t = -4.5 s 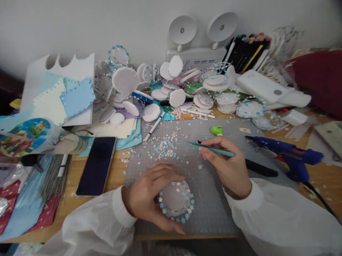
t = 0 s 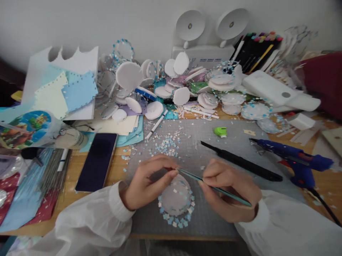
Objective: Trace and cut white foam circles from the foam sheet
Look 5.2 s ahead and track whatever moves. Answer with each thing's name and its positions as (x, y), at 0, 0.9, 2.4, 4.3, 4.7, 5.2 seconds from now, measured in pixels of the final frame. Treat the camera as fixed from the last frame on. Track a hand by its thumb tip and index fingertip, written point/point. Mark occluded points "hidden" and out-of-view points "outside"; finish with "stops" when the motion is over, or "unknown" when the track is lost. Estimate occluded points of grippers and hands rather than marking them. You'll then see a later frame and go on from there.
teal tweezers: (215, 187) (216, 182) (174, 205) (156, 189) (158, 193) (158, 194)
blue hot glue gun: (295, 158) (295, 158) (295, 158) (242, 152) (216, 157) (214, 159)
tiny white foam decoration: (177, 169) (178, 167) hidden (169, 157) (173, 163) (174, 165)
left hand: (176, 173)/(181, 172) (176, 169)/(181, 170) (166, 169)/(158, 185) (168, 175)/(154, 180) (171, 183)/(153, 183) (171, 183)/(153, 184)
right hand: (202, 185)/(205, 189) (203, 180)/(208, 181) (166, 184)/(171, 196) (221, 160)/(230, 171) (208, 165)/(218, 176) (210, 166)/(220, 177)

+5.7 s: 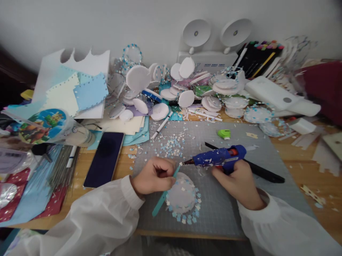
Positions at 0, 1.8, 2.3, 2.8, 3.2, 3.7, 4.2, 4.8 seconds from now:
round white foam ornament with blue and white decorations: (183, 197) (183, 197) (183, 197) (183, 197) (190, 199) (190, 201) stops
teal tweezers: (166, 190) (166, 186) (170, 184) (223, 151) (207, 156) (202, 160) (201, 161) (199, 162)
blue hot glue gun: (219, 158) (295, 165) stops
tiny white foam decoration: (181, 164) hidden hidden hidden (189, 177) (186, 181) stops
left hand: (178, 182)/(160, 182) (171, 164)/(159, 174) (169, 159)/(156, 169) (171, 186)/(166, 198) (184, 192)/(168, 200) stops

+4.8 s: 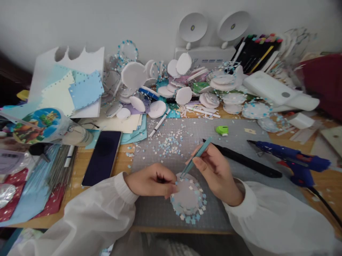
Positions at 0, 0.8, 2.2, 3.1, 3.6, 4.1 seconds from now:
round white foam ornament with blue and white decorations: (188, 198) (188, 198) (189, 200) (181, 193) (179, 190) (183, 162)
teal tweezers: (196, 158) (192, 159) (198, 151) (222, 196) (224, 181) (235, 162)
left hand: (180, 190)/(164, 199) (181, 191)/(164, 200) (166, 172)/(165, 189) (181, 209)/(161, 174) (176, 206)/(158, 176) (178, 177)/(171, 130)
right hand: (194, 157)/(194, 156) (191, 157)/(190, 158) (199, 144)/(200, 150) (225, 192)/(215, 196) (221, 183)/(202, 179) (233, 159)/(215, 155)

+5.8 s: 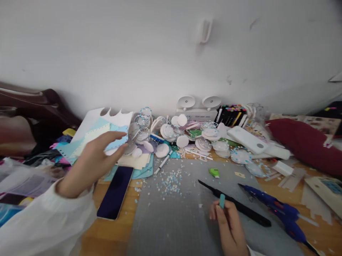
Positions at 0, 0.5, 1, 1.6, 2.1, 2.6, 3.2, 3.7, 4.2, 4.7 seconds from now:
teal tweezers: (222, 202) (150, 149) hidden hidden hidden (340, 210) (336, 227) (334, 232) (335, 235) (261, 218)
white foam sheet with circular cutouts: (104, 129) (104, 129) (104, 129) (105, 133) (107, 103) (204, 77) (168, 161) outside outside outside
left hand: (127, 145)/(126, 135) (118, 177)/(125, 168) (131, 156)/(127, 138) (123, 153)/(123, 141) (133, 145)/(121, 137) (127, 148)/(142, 138) (104, 146)/(104, 162) (166, 189)/(161, 194) (175, 193)/(169, 195) (173, 195)/(168, 197)
right hand: (218, 208)/(212, 209) (141, 146)/(139, 150) (125, 126)/(128, 126) (126, 122)/(130, 121) (140, 103)/(142, 105) (274, 172)/(314, 206) unknown

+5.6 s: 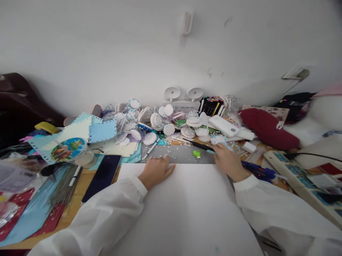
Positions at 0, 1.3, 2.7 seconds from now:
round white foam ornament with blue and white decorations: (156, 121) (156, 121) (196, 186)
teal tweezers: (212, 151) (195, 155) (195, 155)
round blue plastic lid: (145, 128) (151, 122) (160, 179)
left hand: (173, 166)/(166, 163) (147, 115)/(151, 112) (161, 165)/(159, 161)
right hand: (218, 153)/(211, 148) (204, 187)/(197, 170) (205, 187)/(201, 193)

